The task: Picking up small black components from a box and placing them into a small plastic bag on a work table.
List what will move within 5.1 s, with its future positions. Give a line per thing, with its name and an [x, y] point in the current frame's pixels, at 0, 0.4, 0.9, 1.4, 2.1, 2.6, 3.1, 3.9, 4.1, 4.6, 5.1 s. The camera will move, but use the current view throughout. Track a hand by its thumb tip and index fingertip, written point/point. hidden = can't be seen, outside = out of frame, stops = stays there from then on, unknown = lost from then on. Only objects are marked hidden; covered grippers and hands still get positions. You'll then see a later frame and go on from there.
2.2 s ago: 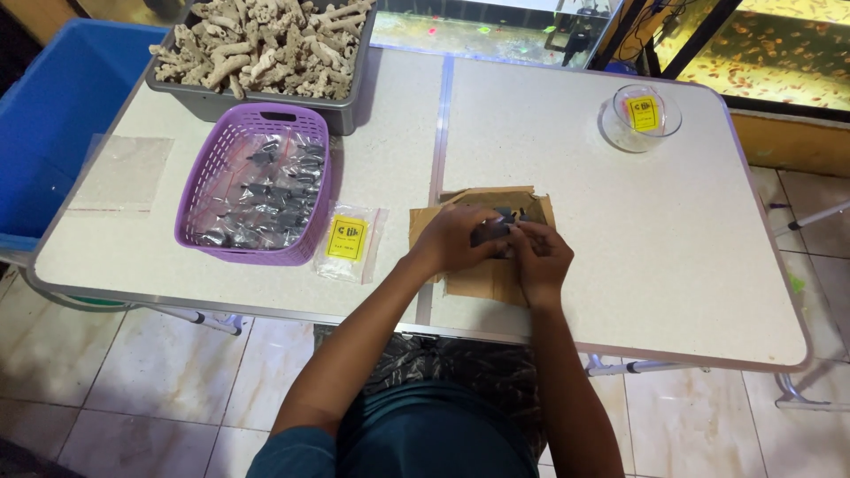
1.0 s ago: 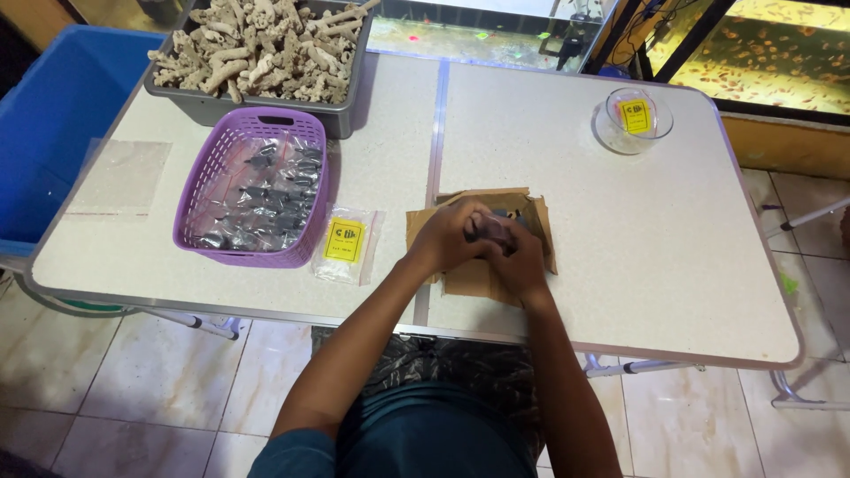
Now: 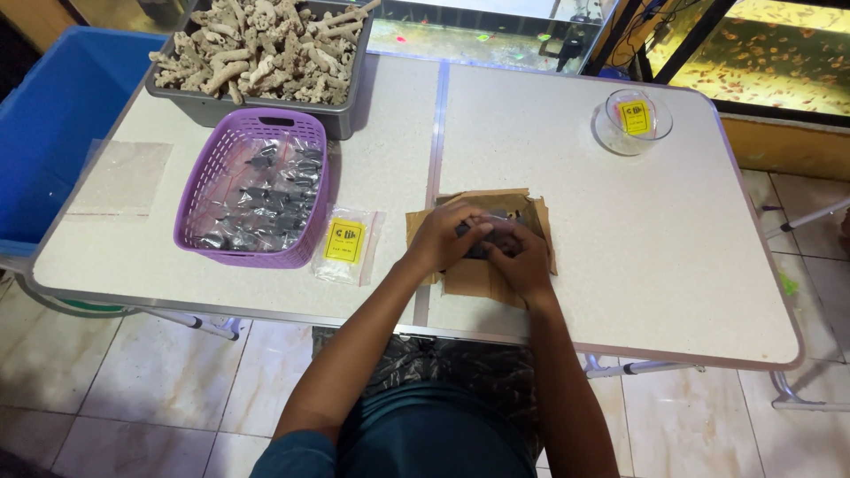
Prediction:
right hand: [477, 242]/[485, 225] [483, 245]/[494, 223] [484, 245]/[497, 222] [497, 236]/[496, 227] [486, 239]/[494, 226] [488, 236]/[493, 229] [489, 236]/[490, 228] [492, 234]/[492, 228] [491, 235]/[491, 230] [487, 235]/[488, 229] [494, 234]/[494, 226]

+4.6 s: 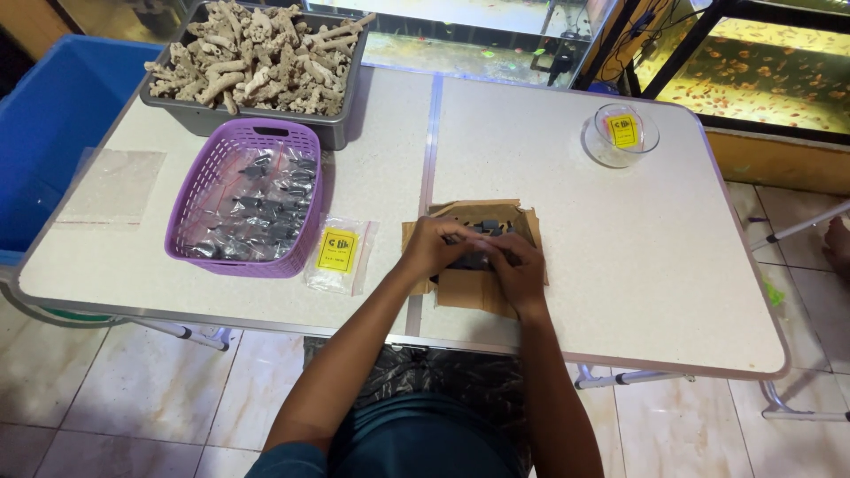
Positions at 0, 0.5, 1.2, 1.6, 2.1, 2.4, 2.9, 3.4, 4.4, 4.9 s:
small clear zip bag with black components: [479, 247] [480, 249] [481, 250] [482, 250] [482, 250] [482, 250] [481, 245] [481, 246] [443, 220] [271, 173]
left hand: [481, 244]/[485, 235] [478, 243]/[483, 238] [485, 248]/[486, 239] [486, 247]/[486, 240] [482, 243]/[483, 242] [485, 246]/[482, 245] [483, 237]/[481, 233] [484, 246]/[487, 233] [436, 212]/[436, 202] [270, 164]/[274, 148]

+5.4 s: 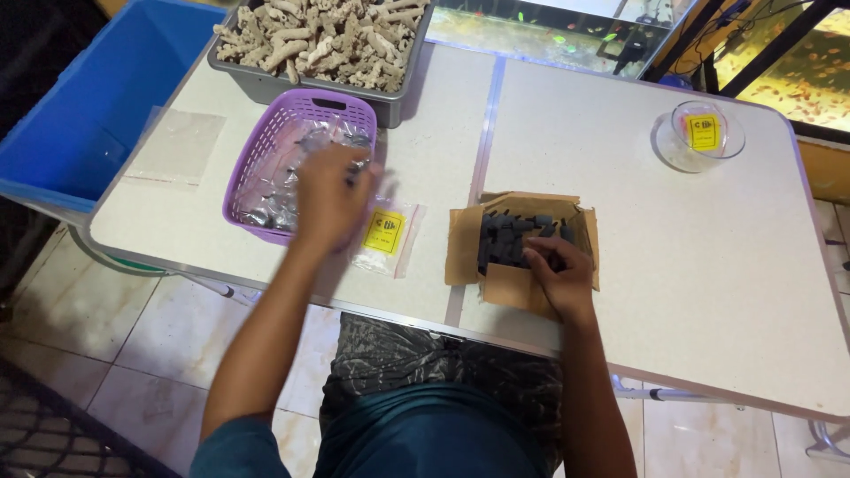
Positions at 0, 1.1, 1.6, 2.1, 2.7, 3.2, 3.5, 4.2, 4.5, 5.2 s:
pack of plastic bags with yellow label: [382, 235] [408, 222] [404, 216] [402, 216] [403, 215] [412, 224] stops
left hand: [374, 170]/[369, 156] [405, 247]/[419, 231] [398, 237]/[405, 223] [398, 234]/[396, 230] [400, 230]/[397, 230] [416, 247]/[417, 244] [421, 254]/[422, 251] [516, 248]/[519, 253] [528, 249]/[523, 242] [538, 238]/[526, 242]
right hand: [525, 252]/[529, 240] [526, 251]/[526, 240] [526, 251]/[526, 241] [525, 250]/[525, 239] [525, 251]/[525, 239] [525, 251]/[524, 239] [526, 249]/[525, 238] [544, 243]/[533, 245] [545, 242]/[542, 243] [531, 245]/[535, 244]

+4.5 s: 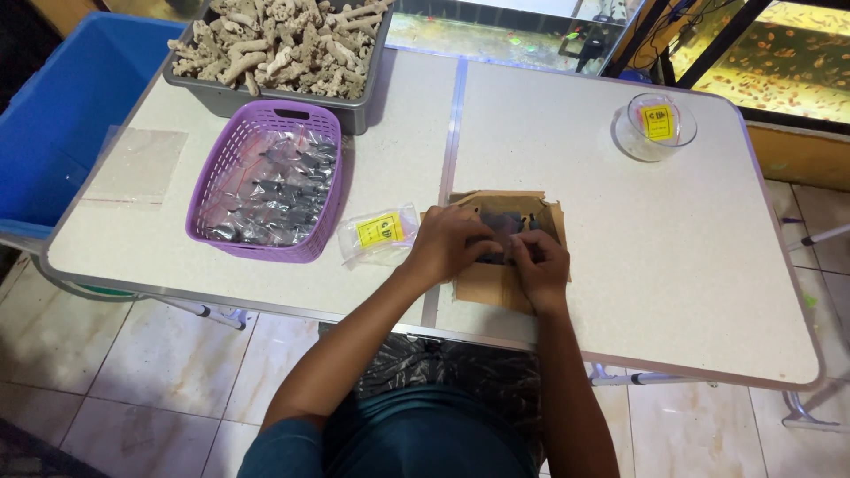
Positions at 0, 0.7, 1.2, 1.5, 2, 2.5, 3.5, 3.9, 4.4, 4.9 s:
left hand: [497, 245]/[492, 239] [507, 234]/[496, 239] [498, 238]/[502, 240] [500, 236]/[500, 241] [507, 247]/[502, 241] [502, 243]/[485, 252] [509, 263]/[524, 215] [512, 260]/[523, 224] stops

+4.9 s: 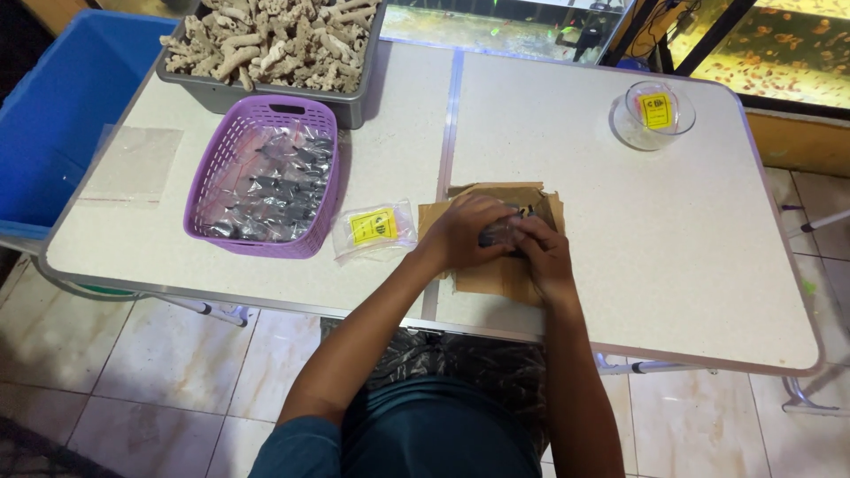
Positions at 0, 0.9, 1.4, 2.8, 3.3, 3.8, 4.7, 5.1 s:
left hand: [511, 252]/[516, 211] [512, 250]/[508, 211] [505, 241]/[504, 208] [506, 236]/[502, 221] [502, 232]/[498, 225] [505, 228]/[503, 220] stops
right hand: [515, 232]/[509, 222] [518, 237]/[516, 228] [515, 221]/[527, 207] [498, 237]/[512, 212] [504, 231]/[506, 218] [511, 220]/[506, 216] stops

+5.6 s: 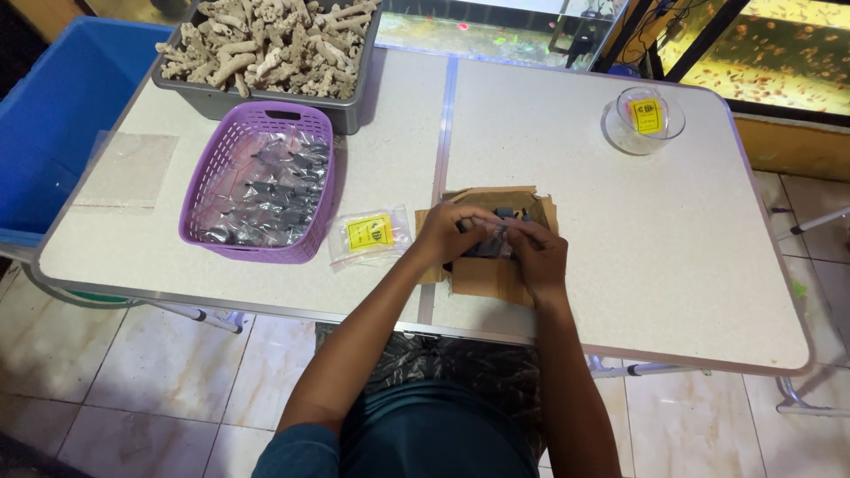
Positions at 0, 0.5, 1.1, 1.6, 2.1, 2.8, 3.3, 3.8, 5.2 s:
small clear zip bag with black components: [493, 238] [492, 240] [492, 242] [485, 234] [487, 236] [427, 199] [275, 178] hidden hidden
left hand: [490, 230]/[499, 220] [494, 227]/[498, 223] [498, 232]/[500, 229] [488, 220]/[490, 214] [493, 226]/[500, 226] [431, 188]/[428, 180] [268, 165]/[269, 161] [285, 167]/[282, 159] [369, 250]/[367, 248]
right hand: [506, 230]/[507, 223] [506, 231]/[504, 224] [507, 229]/[506, 226] [482, 242]/[490, 226] [484, 242]/[488, 229] [491, 240]/[499, 222] [492, 239]/[496, 225] stops

